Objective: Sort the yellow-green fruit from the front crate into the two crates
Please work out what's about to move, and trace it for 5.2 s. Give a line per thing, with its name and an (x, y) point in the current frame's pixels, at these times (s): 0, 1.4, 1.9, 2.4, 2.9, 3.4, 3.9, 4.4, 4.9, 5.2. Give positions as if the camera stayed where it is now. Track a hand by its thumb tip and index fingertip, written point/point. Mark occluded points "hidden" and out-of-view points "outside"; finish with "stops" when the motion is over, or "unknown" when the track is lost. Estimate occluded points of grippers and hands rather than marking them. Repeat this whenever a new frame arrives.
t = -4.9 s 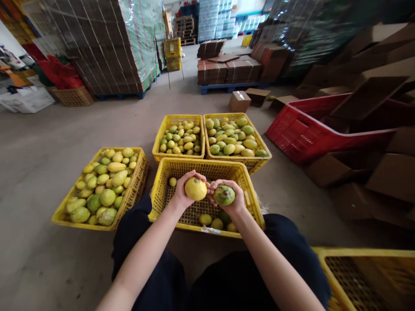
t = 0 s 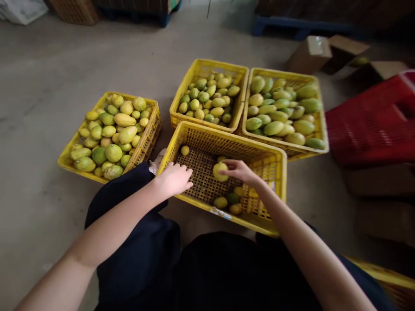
large yellow-green lemon: hidden (363, 207) (351, 206) (352, 200) (272, 183) (263, 180) (282, 198) (260, 176) (250, 169) (254, 171)
golden yellow lemon: (235, 208) hidden hidden (230, 174) (197, 149) (217, 163) (221, 165) (215, 156) (215, 151) (217, 151)

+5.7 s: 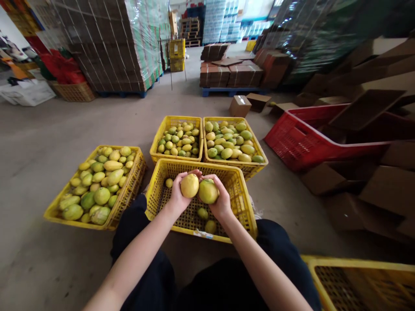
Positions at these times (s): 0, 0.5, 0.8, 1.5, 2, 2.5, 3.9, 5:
large yellow-green lemon: (208, 191) (208, 197) (209, 196) (206, 188) (206, 192) (210, 187) (221, 183) (259, 186)
left hand: (188, 173)/(195, 169) (185, 175)/(191, 173) (184, 175)/(190, 173) (177, 176)/(180, 173) (180, 176)/(183, 173) (185, 171)/(190, 173) (177, 170)/(184, 165) (186, 195)/(182, 198)
right hand: (213, 177)/(205, 180) (210, 181)/(201, 186) (211, 180)/(202, 184) (211, 177)/(204, 179) (209, 184)/(203, 183) (214, 175)/(209, 180) (227, 174)/(221, 169) (264, 181)/(257, 173)

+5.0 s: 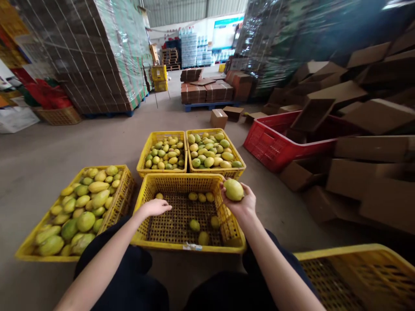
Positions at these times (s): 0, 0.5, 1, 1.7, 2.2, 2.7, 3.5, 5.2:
large yellow-green lemon: (233, 190) (224, 175) hidden hidden hidden hidden hidden hidden
smooth pale yellow lemon: (159, 197) (159, 197) (159, 197) (159, 197) (158, 198) (166, 212) (223, 198) (237, 197)
left hand: (171, 207)/(169, 211) (161, 208)/(160, 202) (162, 208)/(161, 203) (156, 216)/(156, 214) (164, 201)/(162, 194) (173, 210)/(171, 209) (198, 220)/(196, 228) unknown
right hand: (236, 184)/(230, 178) (224, 168)/(224, 167) unknown

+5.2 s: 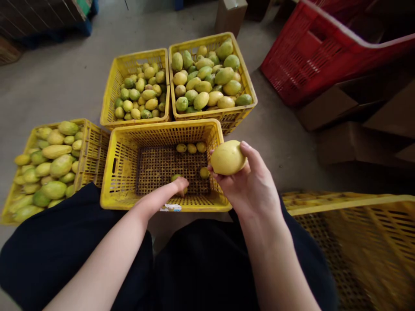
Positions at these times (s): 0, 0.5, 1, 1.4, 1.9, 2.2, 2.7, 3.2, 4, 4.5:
smooth pale yellow lemon: (228, 158) (209, 150) (170, 170) (151, 177) (139, 182) (139, 179) (153, 166) (156, 183) (149, 174) (132, 170)
mottled yellow-green lemon: hidden (157, 142) (126, 162) (135, 177) (126, 175) (127, 173) (134, 169) (127, 191) (135, 180) (136, 186)
right hand: (240, 139)/(229, 145) (216, 132)/(209, 139) (167, 149)/(168, 161) (133, 176)/(150, 165) (119, 195)/(138, 170) (120, 187)/(139, 166) (150, 160)/(149, 164) (154, 161)/(149, 166) (144, 160)/(148, 160) (125, 188)/(129, 164)

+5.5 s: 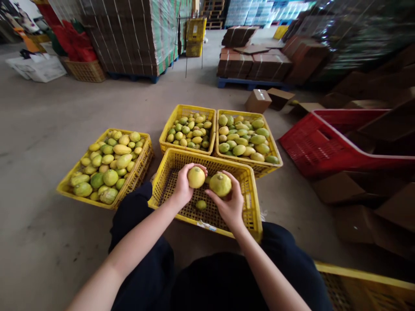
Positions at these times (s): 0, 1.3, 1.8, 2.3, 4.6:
smooth pale yellow lemon: (196, 177) (196, 181) (196, 179) (198, 174) (190, 170)
left hand: (192, 164)/(200, 167) (193, 172)/(198, 171) (196, 167)/(205, 165) (194, 167)/(203, 162) (186, 162)/(195, 161)
right hand: (205, 190)/(219, 174) (221, 177)/(215, 180) (235, 172)/(220, 176) (232, 175)/(220, 175) unknown

